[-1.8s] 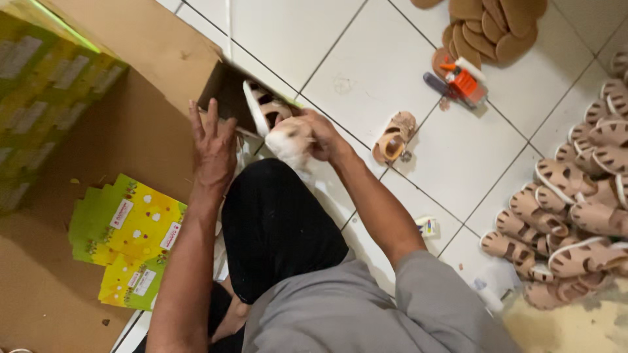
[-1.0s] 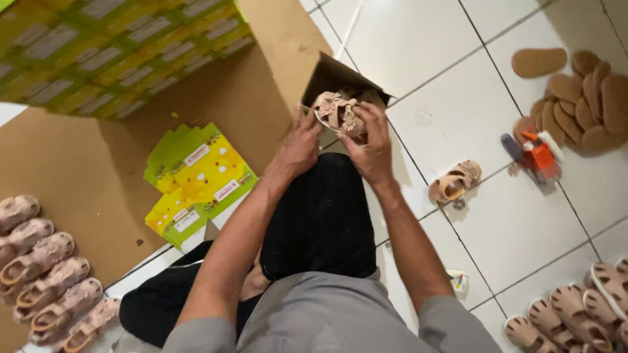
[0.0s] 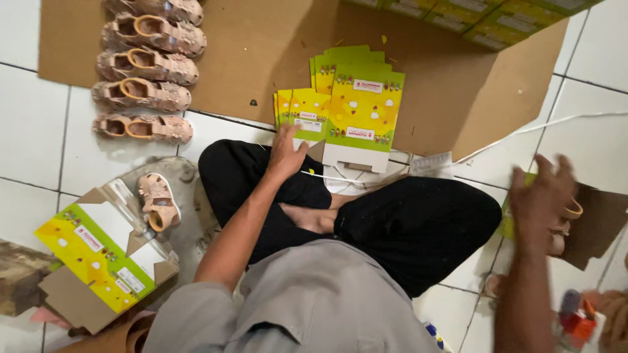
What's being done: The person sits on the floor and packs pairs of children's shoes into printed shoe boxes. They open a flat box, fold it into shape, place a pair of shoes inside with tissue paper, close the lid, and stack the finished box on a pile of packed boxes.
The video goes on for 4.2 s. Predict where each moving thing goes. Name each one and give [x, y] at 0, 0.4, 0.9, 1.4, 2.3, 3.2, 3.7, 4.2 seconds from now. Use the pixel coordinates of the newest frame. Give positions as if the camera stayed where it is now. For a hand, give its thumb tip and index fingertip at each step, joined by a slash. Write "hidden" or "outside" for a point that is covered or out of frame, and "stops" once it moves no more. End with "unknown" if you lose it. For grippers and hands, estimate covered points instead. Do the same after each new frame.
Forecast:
green and yellow folding shoe box: [343, 120] [344, 113] [350, 116] [333, 113] [337, 118] [355, 125] [355, 123] [354, 128]
left hand: [306, 142]/[300, 125] [310, 132]/[292, 117] [319, 101]/[310, 83] [314, 119]/[289, 48] [310, 111]/[318, 94] [339, 114]/[322, 72] [345, 119]/[322, 74] [341, 116]/[315, 75]
right hand: [517, 174]/[537, 164] [371, 161]/[385, 142] [372, 152]/[372, 125] [369, 124]/[371, 131] [372, 118]/[345, 91] [410, 115]/[421, 81] [363, 124]/[391, 109] [361, 147]/[380, 120]

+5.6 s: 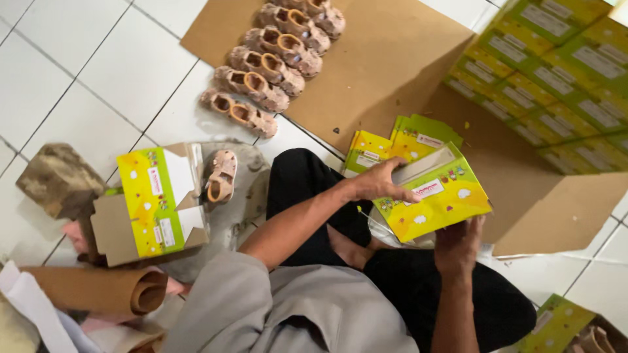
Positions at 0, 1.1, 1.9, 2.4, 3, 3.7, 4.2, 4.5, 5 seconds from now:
green and yellow folding shoe box: [434, 194] [428, 170] stops
pink flowered child's sandal: [253, 119] [253, 119] [332, 176] [309, 207] [351, 187] [394, 203] [430, 215] [428, 219] [430, 222]
pink flowered child's sandal: [218, 102] [218, 102] [218, 102] [223, 105] [298, 205] [358, 192] [384, 199] [385, 203] [388, 207]
left hand: [414, 197]/[407, 161] [359, 147]/[363, 146] [321, 181]/[314, 177] [244, 112]/[240, 103] [297, 203]/[293, 194] [335, 174]/[361, 176] [360, 176]/[388, 180] [361, 179]/[388, 184] [363, 182]/[390, 189]
right hand: [489, 220]/[458, 201] [430, 190]/[435, 185] [351, 187]/[345, 175] [327, 221]/[335, 197] [364, 192]/[358, 179] [403, 207]/[406, 186] [438, 225]/[439, 195] [436, 227]/[437, 196] [439, 227]/[436, 199]

